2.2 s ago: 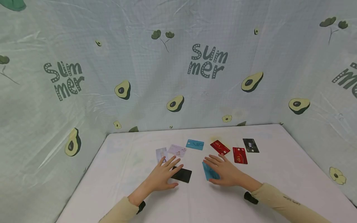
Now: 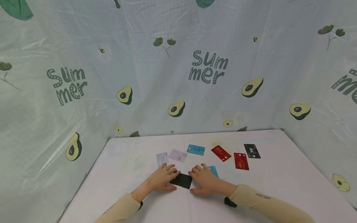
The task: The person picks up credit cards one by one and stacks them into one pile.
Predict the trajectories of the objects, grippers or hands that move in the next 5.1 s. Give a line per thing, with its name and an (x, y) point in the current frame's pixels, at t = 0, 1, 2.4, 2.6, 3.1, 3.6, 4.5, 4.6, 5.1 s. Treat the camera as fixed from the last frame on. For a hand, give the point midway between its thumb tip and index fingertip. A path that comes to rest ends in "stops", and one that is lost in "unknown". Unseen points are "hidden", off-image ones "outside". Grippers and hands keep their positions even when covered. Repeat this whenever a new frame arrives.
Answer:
plain black credit card: (181, 180) (181, 179) (180, 180) (180, 180) (180, 179) (182, 178) (186, 175) (187, 175) (190, 178)
right hand: (187, 182) (185, 181) (184, 181) (183, 181) (182, 180) (184, 178) (189, 175) (189, 175) (191, 177)

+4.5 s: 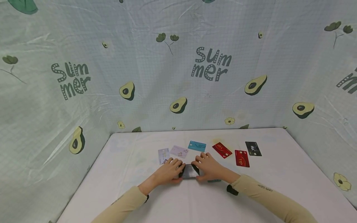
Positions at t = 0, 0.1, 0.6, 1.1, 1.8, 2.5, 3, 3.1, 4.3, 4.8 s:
plain black credit card: (189, 172) (190, 172) (192, 174) (194, 179) (195, 183) stops
left hand: (182, 172) (182, 172) (185, 174) (187, 180) (187, 185) stops
right hand: (191, 171) (192, 171) (194, 173) (196, 178) (198, 183) stops

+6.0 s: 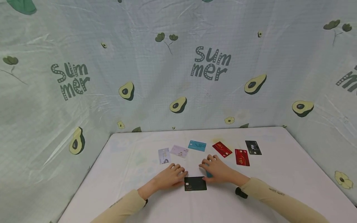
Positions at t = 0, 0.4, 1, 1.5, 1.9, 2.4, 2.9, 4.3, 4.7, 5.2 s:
left hand: (184, 178) (182, 175) (177, 166) (176, 158) (176, 154) (176, 151) stops
right hand: (198, 173) (197, 169) (194, 161) (189, 156) (187, 153) (183, 150) (180, 151) stops

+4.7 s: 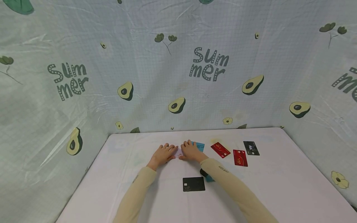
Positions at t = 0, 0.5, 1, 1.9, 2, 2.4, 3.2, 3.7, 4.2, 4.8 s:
pale pink floral credit card: (178, 152) (179, 152) (179, 152) (179, 152) (179, 152) (178, 152) (180, 152) (180, 154) (183, 156) (185, 160)
left hand: (174, 152) (175, 151) (174, 152) (174, 152) (174, 152) (174, 152) (174, 153) (175, 154) (177, 156) (180, 160)
right hand: (178, 153) (179, 154) (178, 153) (178, 153) (178, 153) (178, 153) (180, 153) (181, 155) (183, 157) (186, 160)

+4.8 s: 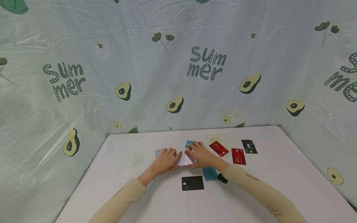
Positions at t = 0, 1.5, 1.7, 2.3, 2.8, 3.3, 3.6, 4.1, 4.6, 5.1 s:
pale pink floral credit card: (184, 159) (190, 171) (191, 173) (193, 179) (193, 181) stops
left hand: (179, 160) (183, 172) (183, 174) (186, 180) (186, 183) stops
right hand: (184, 160) (190, 170) (192, 173) (194, 179) (194, 182) stops

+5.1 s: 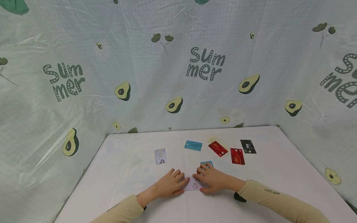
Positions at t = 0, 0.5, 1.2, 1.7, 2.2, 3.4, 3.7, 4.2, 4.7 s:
left hand: (185, 185) (185, 185) (184, 185) (185, 185) (185, 185) (181, 171) (180, 165) (182, 157) (185, 148)
right hand: (193, 183) (193, 183) (194, 183) (194, 183) (194, 183) (195, 165) (196, 159) (195, 152) (195, 146)

